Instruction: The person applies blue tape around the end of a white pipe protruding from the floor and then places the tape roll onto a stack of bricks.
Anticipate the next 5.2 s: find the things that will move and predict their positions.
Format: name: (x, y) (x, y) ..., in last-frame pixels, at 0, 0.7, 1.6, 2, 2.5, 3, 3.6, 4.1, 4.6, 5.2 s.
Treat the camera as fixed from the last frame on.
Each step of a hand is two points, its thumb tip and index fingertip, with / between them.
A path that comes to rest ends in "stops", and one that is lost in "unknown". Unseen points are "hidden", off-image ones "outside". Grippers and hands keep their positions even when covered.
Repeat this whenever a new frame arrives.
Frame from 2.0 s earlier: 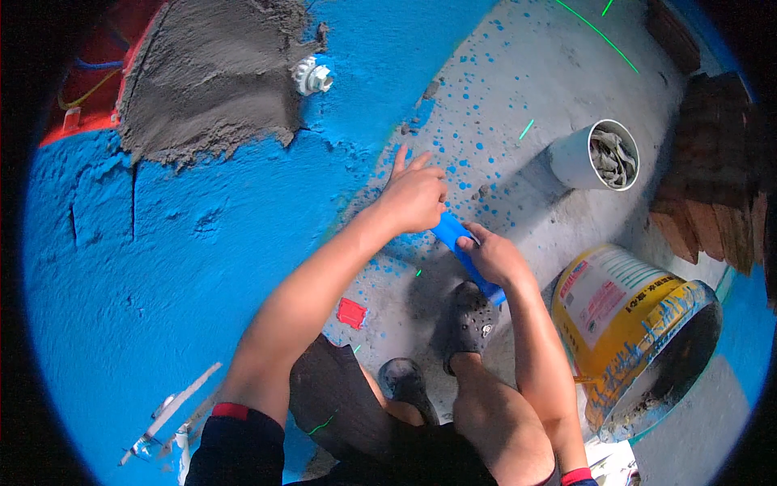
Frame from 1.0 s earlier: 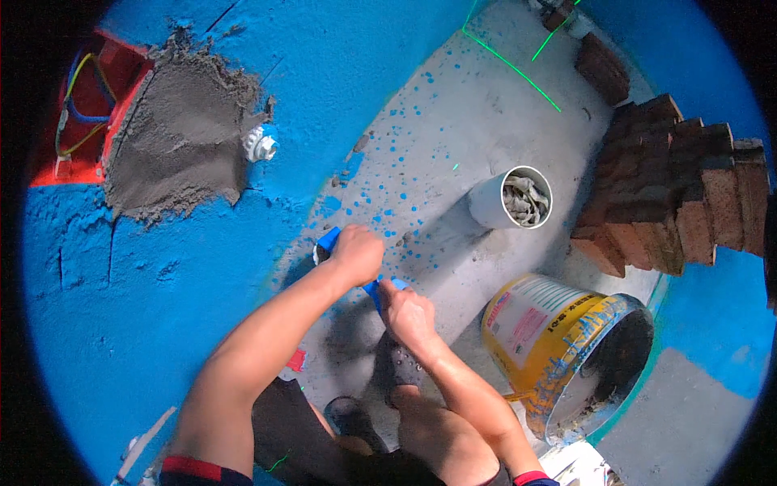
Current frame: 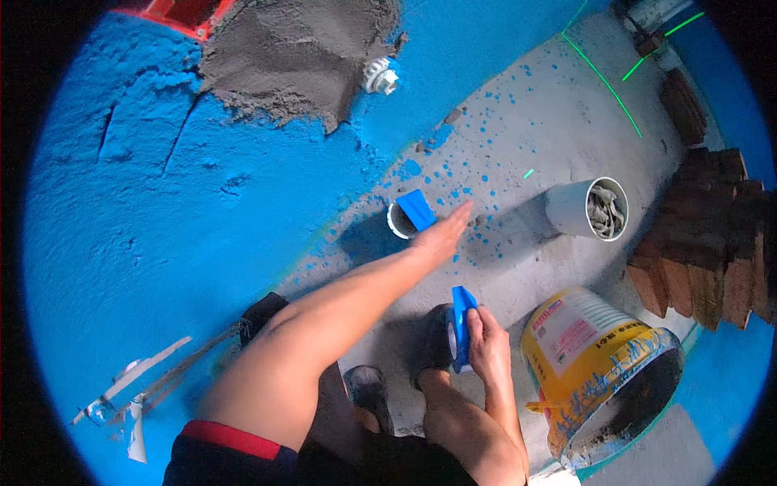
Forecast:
roll of blue tape: (461, 328) (444, 314) (429, 304) (430, 306) (447, 290) (447, 285) (448, 282) (448, 281) (446, 280) (439, 285)
left hand: (441, 244)/(452, 225) (439, 274)/(442, 284) (399, 239)/(396, 242) (388, 193)/(386, 193) (387, 189)/(383, 189) (396, 194)/(397, 194) (387, 212)/(381, 194) (385, 216)/(385, 220) (425, 234)/(418, 199) (426, 231)/(419, 186)
right hand: (475, 312)/(474, 321) (450, 298)/(450, 297) (431, 301)/(436, 261) (424, 277)/(426, 275) (436, 256)/(434, 260) (435, 242)/(434, 247) (435, 235)/(440, 242) (433, 234)/(439, 244) (433, 232)/(434, 239) (430, 238)/(428, 236)

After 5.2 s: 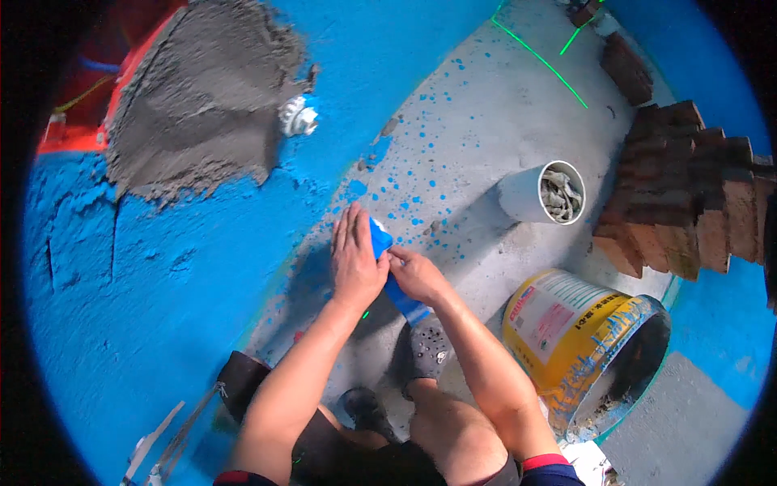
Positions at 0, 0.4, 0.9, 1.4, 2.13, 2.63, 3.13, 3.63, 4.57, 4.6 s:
roll of blue tape: (406, 300) (409, 293) (404, 343) (406, 358) (421, 362) (413, 357) (414, 357) (502, 435) outside outside
left hand: (381, 250)/(365, 209) (380, 248)/(366, 209) (382, 252)/(367, 209) (397, 293)/(392, 236) (395, 188)/(386, 196) (355, 215)/(360, 211) (387, 260)/(367, 214) (360, 273)/(354, 222) outside outside
right hand: (387, 256)/(384, 253) (391, 255)/(389, 258) (391, 303)/(389, 310) (392, 329)/(387, 335) (409, 331)/(404, 338) (398, 333)/(391, 335) (400, 325)/(396, 331) (417, 329)/(412, 330) unknown

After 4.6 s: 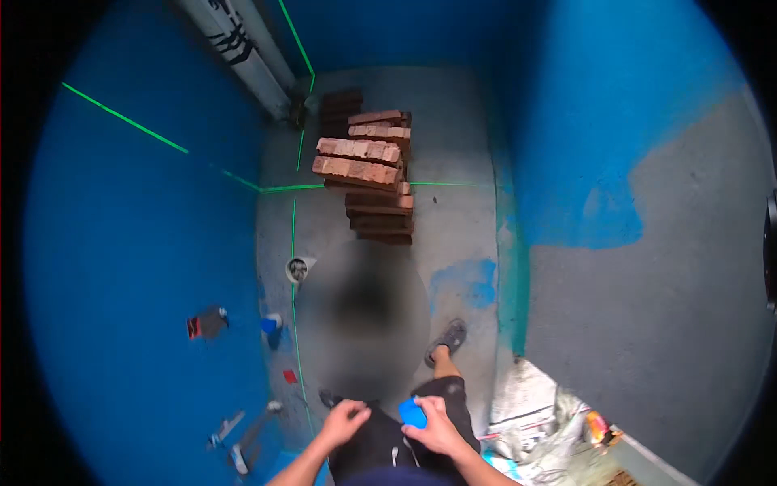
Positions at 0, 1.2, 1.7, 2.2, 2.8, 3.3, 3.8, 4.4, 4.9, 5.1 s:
roll of blue tape: (413, 413) (453, 31) outside (338, 32) (311, 94) stops
left hand: (369, 414)/(365, 409) (444, 30)/(439, 33) (402, 9)/(402, 14) (313, 67)/(314, 69) (302, 126)/(304, 131) (303, 132)/(305, 135) (307, 132)/(309, 135) (312, 129)/(315, 134) (315, 129)/(315, 135) (308, 127)/(304, 136)
right hand: (405, 428)/(417, 400) (457, 33)/(442, 25) outside (323, 35)/(326, 44) (304, 104)/(306, 103) stops

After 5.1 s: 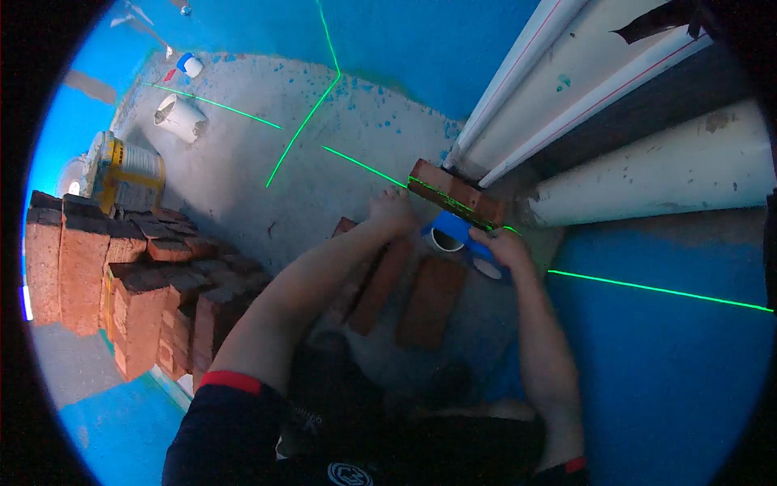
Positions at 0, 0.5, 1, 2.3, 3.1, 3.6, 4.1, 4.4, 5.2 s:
roll of blue tape: (488, 261) (488, 261) (486, 262) (479, 279) (505, 307) (506, 306) (517, 296) (511, 295) (476, 296)
left hand: (412, 215)/(405, 199) (442, 230)/(431, 218) (455, 264)/(470, 239) (472, 244)/(465, 240) (468, 249)/(465, 247) (466, 255)/(465, 241) (467, 278)/(473, 259) (463, 265)/(463, 256) (461, 270)/(451, 270)
right hand: (472, 231)/(490, 246) (471, 237)/(481, 231) (472, 239)/(479, 230) (473, 248)/(475, 244) (509, 272)/(508, 272) (516, 270)/(516, 270) (527, 258)/(527, 258) (523, 255)/(522, 258) (466, 304)/(465, 259)

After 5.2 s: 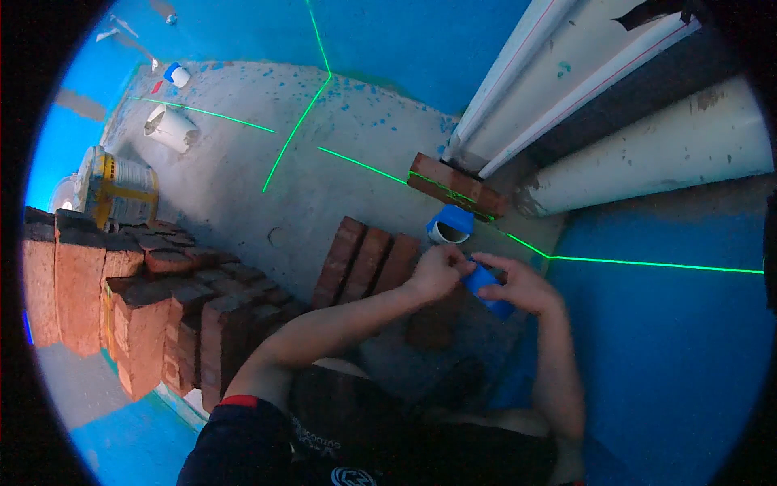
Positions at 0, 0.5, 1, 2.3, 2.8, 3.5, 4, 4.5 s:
roll of blue tape: (490, 292) (495, 275) (507, 267) (495, 260) (495, 262) (519, 263) stops
left hand: (473, 266)/(462, 267) (449, 238)/(443, 238) (410, 206)/(402, 208) (421, 219)/(414, 201) (454, 214)/(437, 202) (497, 227)/(508, 221) (487, 225)/(500, 224) (482, 224)/(498, 235)
right hand: (480, 300)/(476, 254) (478, 278)/(489, 265) (488, 253)/(505, 251) (468, 241)/(496, 240) (471, 243)/(493, 240) (498, 230)/(499, 226) (498, 240)/(500, 239) (517, 253)/(518, 253)

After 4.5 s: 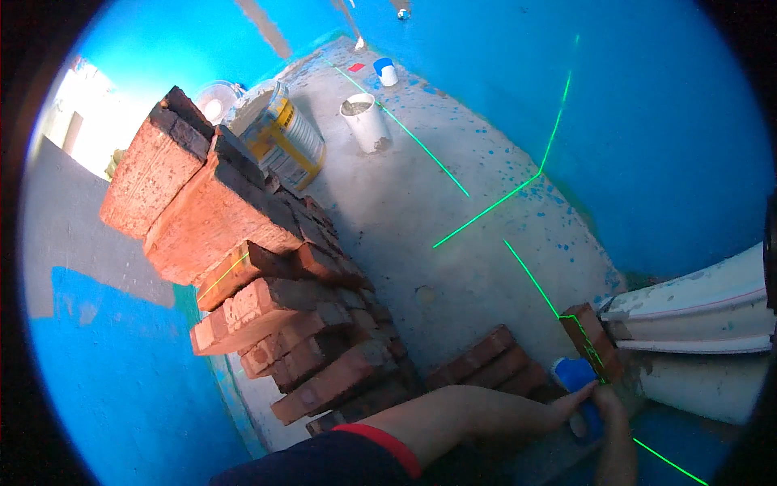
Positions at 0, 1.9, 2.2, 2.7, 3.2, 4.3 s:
roll of blue tape: (585, 420) (580, 460) (537, 479) (527, 467) stops
left hand: (588, 381)/(590, 392) (598, 389)/(613, 402) (567, 405)/(588, 401) (536, 419)/(556, 406) (534, 409)/(560, 394) (537, 405)/(569, 386)
right hand: (594, 414)/(594, 413) (594, 422)/(591, 423) (556, 452)/(554, 451) (545, 439)/(540, 437) (536, 445)/(529, 443) (531, 447)/(525, 443)

